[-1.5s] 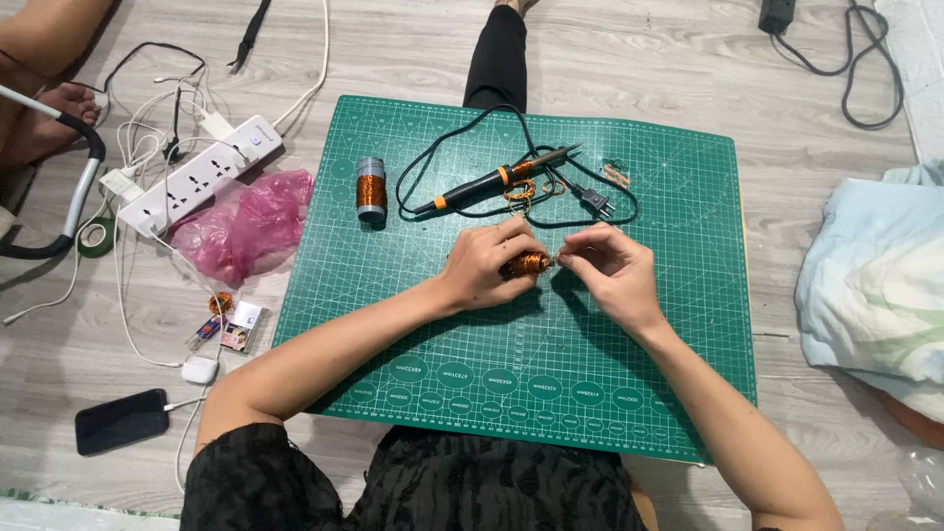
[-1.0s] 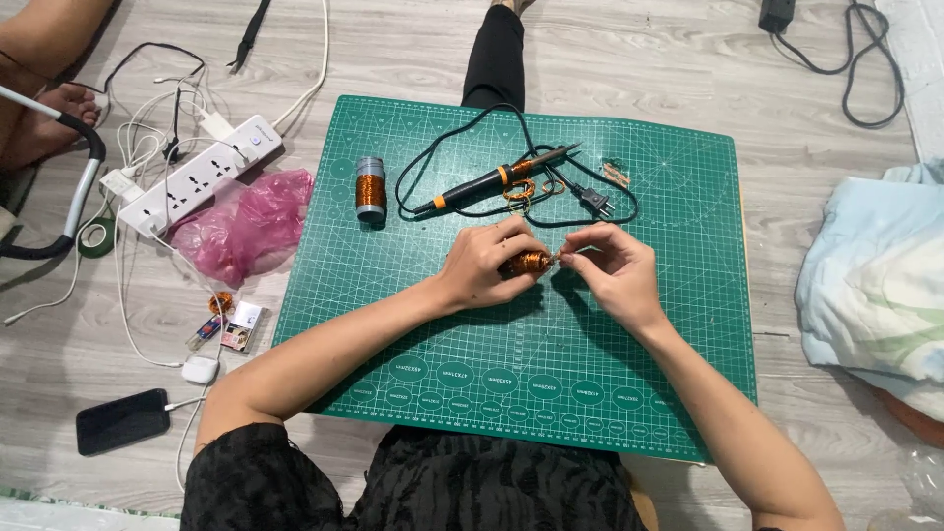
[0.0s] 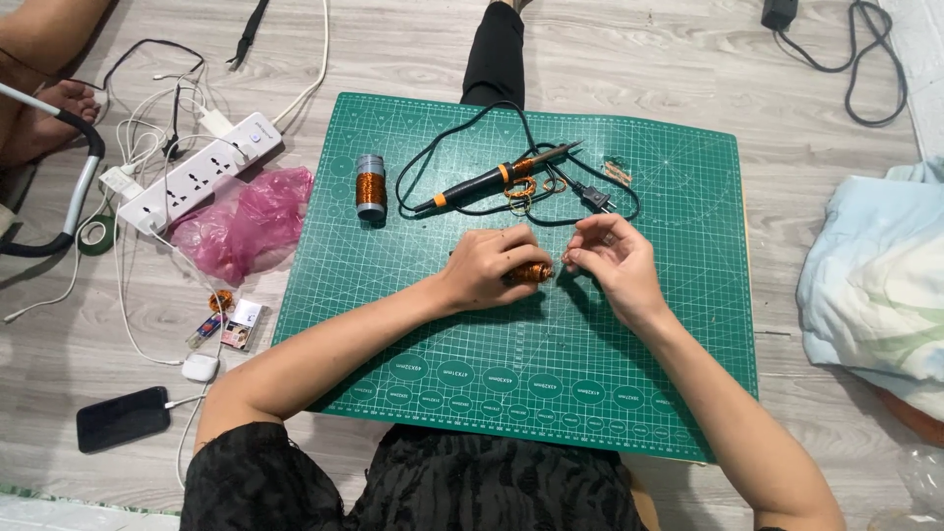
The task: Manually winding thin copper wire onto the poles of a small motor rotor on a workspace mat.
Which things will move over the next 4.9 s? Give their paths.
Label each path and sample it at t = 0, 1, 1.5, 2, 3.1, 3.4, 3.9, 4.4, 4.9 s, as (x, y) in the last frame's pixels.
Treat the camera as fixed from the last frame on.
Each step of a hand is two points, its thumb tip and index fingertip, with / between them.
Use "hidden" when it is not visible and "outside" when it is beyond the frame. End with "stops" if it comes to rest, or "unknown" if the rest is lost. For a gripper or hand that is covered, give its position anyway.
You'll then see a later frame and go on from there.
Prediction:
left hand: (540, 277)/(545, 260) (541, 270)/(548, 252) (541, 269)/(545, 253) (538, 270)/(544, 248) (538, 283)/(543, 267) (540, 274)/(542, 265) (535, 257)/(540, 248) stops
right hand: (572, 251)/(578, 224) (554, 258)/(562, 241) (548, 268)/(560, 236) (555, 259)/(565, 239) (563, 255)/(559, 244) (571, 248)/(566, 236) (604, 240)/(579, 237) (581, 250)/(569, 235) (567, 256)/(556, 255)

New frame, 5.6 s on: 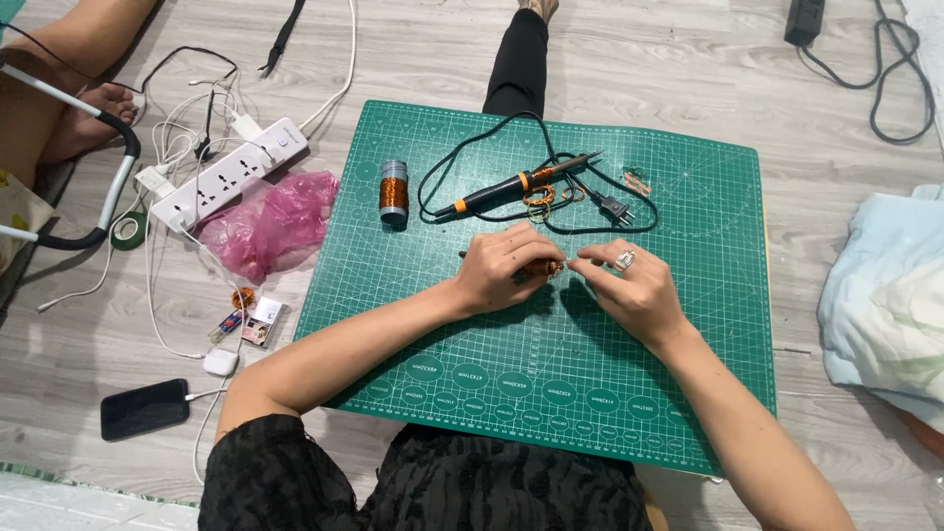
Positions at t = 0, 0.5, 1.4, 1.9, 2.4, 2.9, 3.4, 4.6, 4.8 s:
motor rotor with copper windings: (537, 267) (539, 276) (539, 274) (556, 280) (547, 278) stops
right hand: (584, 259)/(574, 263) (584, 264)/(576, 267) (576, 269)/(572, 272) (573, 279)/(579, 254) (583, 268)/(572, 272) (578, 263)/(573, 276) (586, 261)/(575, 280) (586, 257)/(583, 246) (579, 262)/(576, 251)

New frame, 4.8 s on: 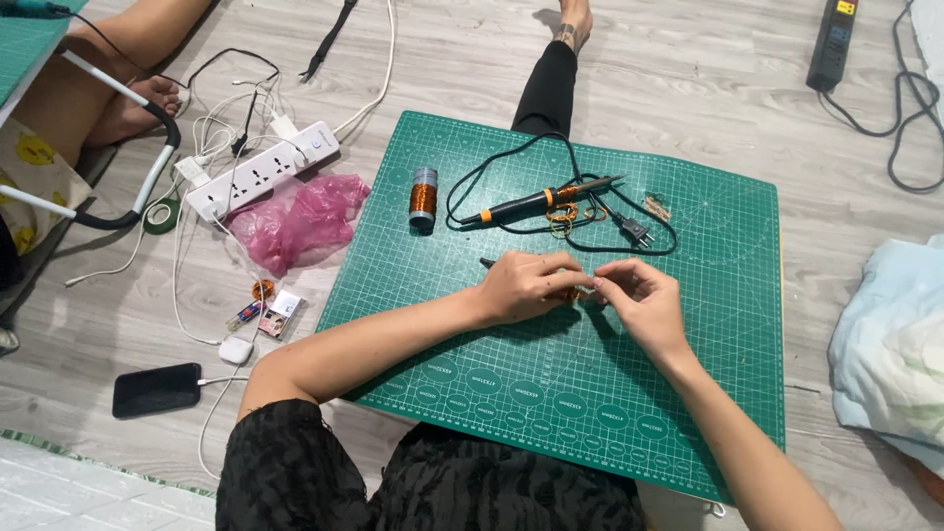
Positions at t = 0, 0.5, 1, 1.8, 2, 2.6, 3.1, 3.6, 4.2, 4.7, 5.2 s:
left hand: (575, 292)/(584, 282) (577, 291)/(575, 295) (579, 273)/(582, 279) (578, 274)/(579, 273) (580, 276)/(580, 272) (582, 275)/(590, 269) (580, 279)/(577, 280) (577, 285)/(576, 281) (574, 277)/(578, 278) (575, 285)/(587, 263) (594, 305)/(583, 283)
right hand: (596, 282)/(594, 271) (596, 280)/(596, 267) (606, 274)/(604, 265) (603, 279)/(603, 270) (603, 280)/(603, 270) (598, 280)/(597, 269) (643, 256)/(644, 250) (667, 244)/(669, 239) (625, 285)/(617, 323) (593, 285)/(581, 275) (598, 288)/(585, 286)

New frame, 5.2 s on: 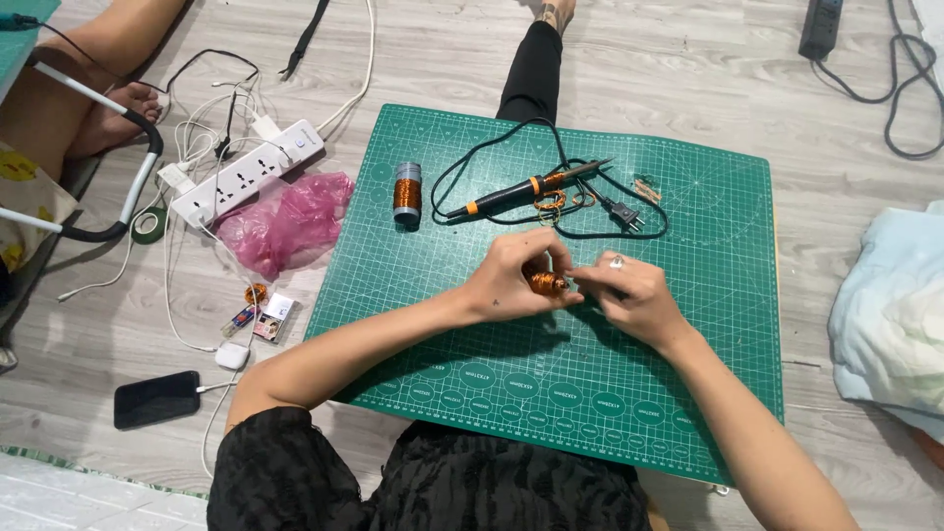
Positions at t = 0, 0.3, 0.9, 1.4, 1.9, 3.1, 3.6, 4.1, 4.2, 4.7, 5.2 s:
motor rotor with copper windings: (540, 282) (542, 264) (556, 274) (557, 273) (563, 288) (554, 253) (562, 256) (565, 281) (567, 282) (573, 287) (566, 272)
left hand: (582, 293)/(569, 271) (558, 282)/(568, 246) (561, 279)/(582, 258) (564, 280)/(576, 260) (566, 298)/(581, 265) (565, 263)/(565, 234) (567, 263)/(572, 238) (571, 288)/(581, 266) (570, 294)/(581, 264) (580, 296)/(585, 274) (571, 279)/(574, 260)
right hand: (586, 275)/(573, 274) (580, 285)/(565, 287) (579, 288)/(577, 288) (589, 267)/(585, 266) (596, 263)/(591, 262) (593, 280)/(567, 277) (604, 282)/(572, 272) (602, 270)/(584, 273) (599, 269)/(583, 270) (603, 270)/(590, 268) (583, 275)/(579, 280)

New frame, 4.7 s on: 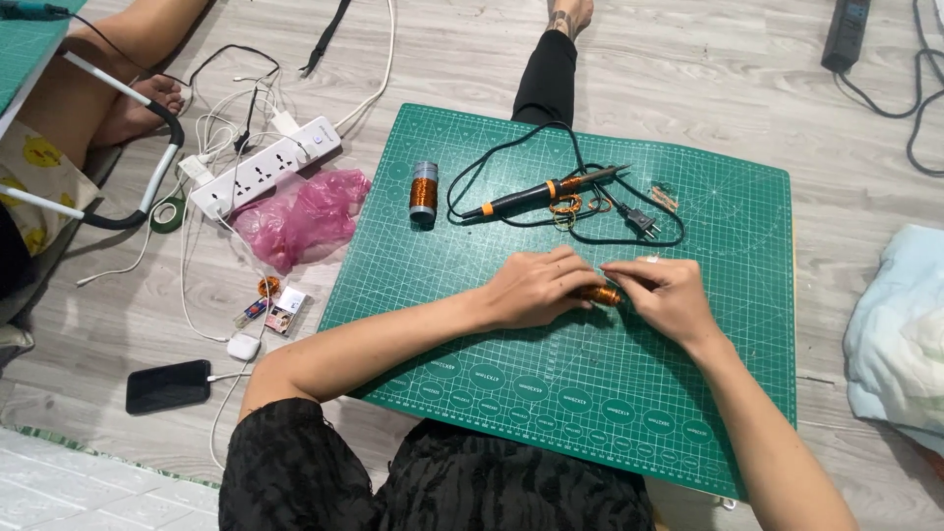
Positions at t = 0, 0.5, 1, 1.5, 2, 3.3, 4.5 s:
motor rotor with copper windings: (587, 292) (580, 277) (576, 277) (557, 270) (558, 270) (567, 268) (565, 251)
left hand: (594, 301)/(600, 279) (585, 284)/(589, 265) (583, 295)/(600, 252) unknown
right hand: (618, 275)/(605, 273) (599, 280)/(594, 285) (604, 270)/(598, 271) (596, 281)/(588, 272) (595, 280)/(589, 272) (597, 269)/(591, 270) (601, 273)/(596, 270)

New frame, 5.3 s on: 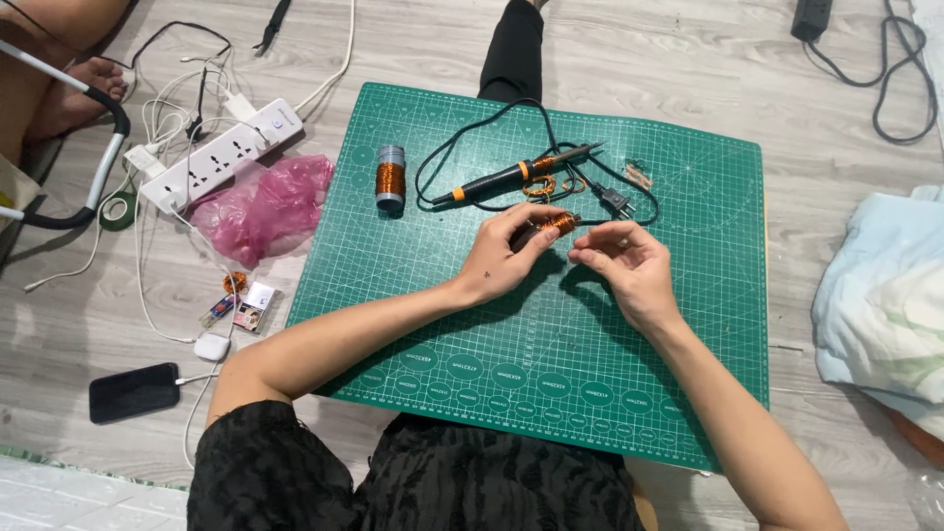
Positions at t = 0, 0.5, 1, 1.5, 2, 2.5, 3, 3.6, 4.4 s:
motor rotor with copper windings: (540, 229) (541, 232) (542, 232) (544, 234) (545, 239) (543, 236) (575, 302) (572, 284) (561, 264)
left hand: (556, 228)/(566, 211) (556, 233)/(566, 217) (555, 230)/(572, 210) (561, 237)/(565, 217) (565, 243)/(567, 221) (556, 238)/(568, 219) (584, 310)/(598, 300) (583, 291)/(580, 271) (571, 268)/(574, 250)
right hand: (583, 253)/(594, 228) (579, 254)/(598, 234) (572, 263)/(590, 239) (572, 259)/(583, 256) (572, 262)/(578, 265) (596, 245)/(612, 251) (617, 233)/(635, 250) (635, 234)/(652, 263) (625, 233)/(637, 262)

